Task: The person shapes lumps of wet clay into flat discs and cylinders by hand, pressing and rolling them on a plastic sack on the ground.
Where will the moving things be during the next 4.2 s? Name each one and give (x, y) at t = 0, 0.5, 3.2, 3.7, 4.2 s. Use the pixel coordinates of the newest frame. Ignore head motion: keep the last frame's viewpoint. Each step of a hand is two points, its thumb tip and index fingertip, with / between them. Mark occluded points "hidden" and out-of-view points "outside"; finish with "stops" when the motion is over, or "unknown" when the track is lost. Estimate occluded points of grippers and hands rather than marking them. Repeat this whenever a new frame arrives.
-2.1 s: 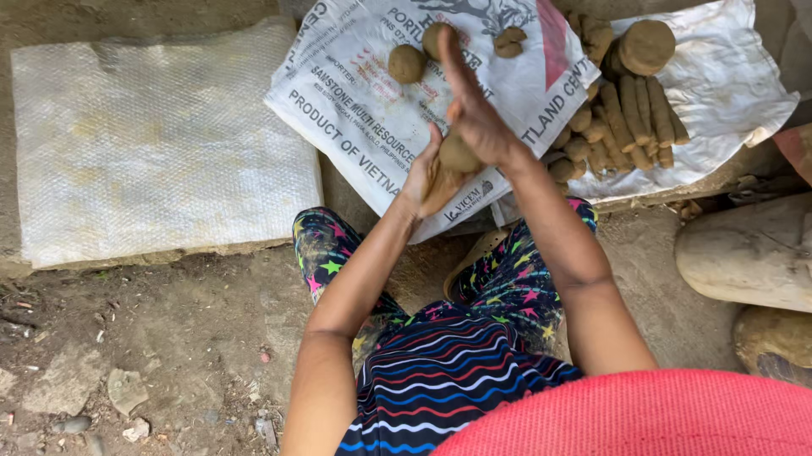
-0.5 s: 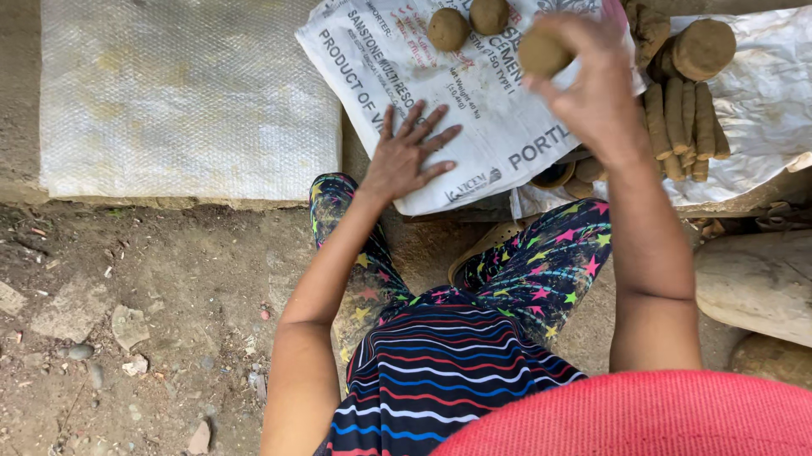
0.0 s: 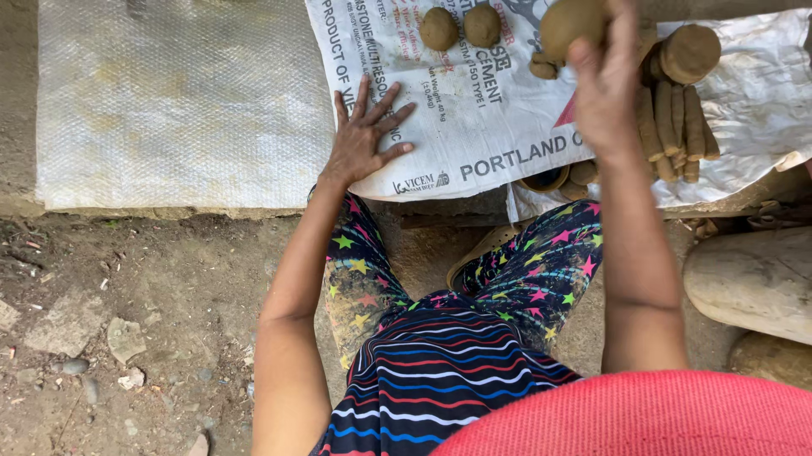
brown clay lump (ball or disc): (572, 28) (525, 112) (459, 111) stops
left hand: (415, 142)/(414, 104) (426, 166)/(436, 119) (445, 194)/(473, 175) stops
right hand: (577, 54)/(600, 0) (516, 124)/(534, 90) (408, 106)/(412, 11) (478, 11)/outside (454, 30)/(429, 5)

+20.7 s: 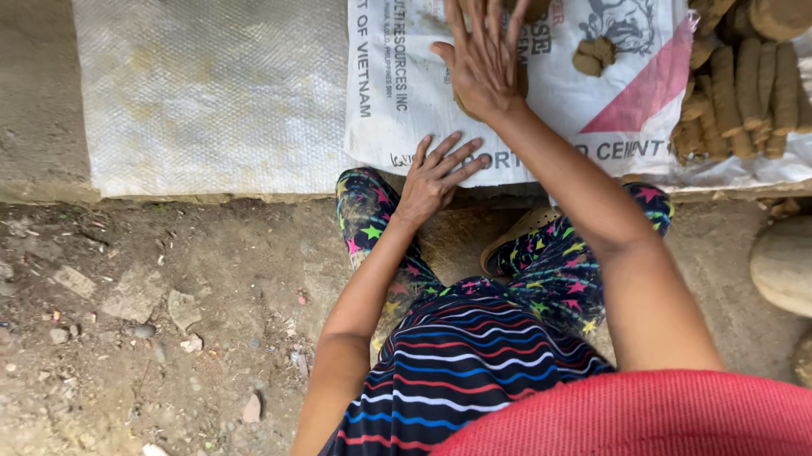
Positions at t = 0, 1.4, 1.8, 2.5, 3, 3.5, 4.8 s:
left hand: (450, 176)/(484, 158) (449, 174)/(480, 154) (477, 186)/(487, 152) (477, 169)/(499, 139) stops
right hand: (433, 35)/outside (425, 43)/outside (462, 32)/(468, 15) outside unknown

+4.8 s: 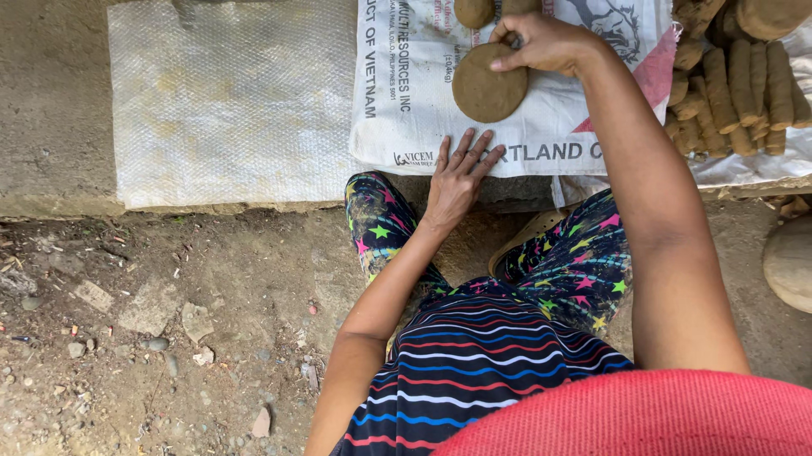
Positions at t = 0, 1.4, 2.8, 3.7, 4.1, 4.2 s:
brown clay lump (ball or disc): (490, 82) (462, 114) (485, 101) (489, 105) stops
left hand: (480, 172)/(502, 145) (419, 109)/(459, 89) (474, 148)/(429, 95) stops
right hand: (492, 70)/(492, 43) (500, 139)/(505, 104) (430, 101)/(435, 28) unknown

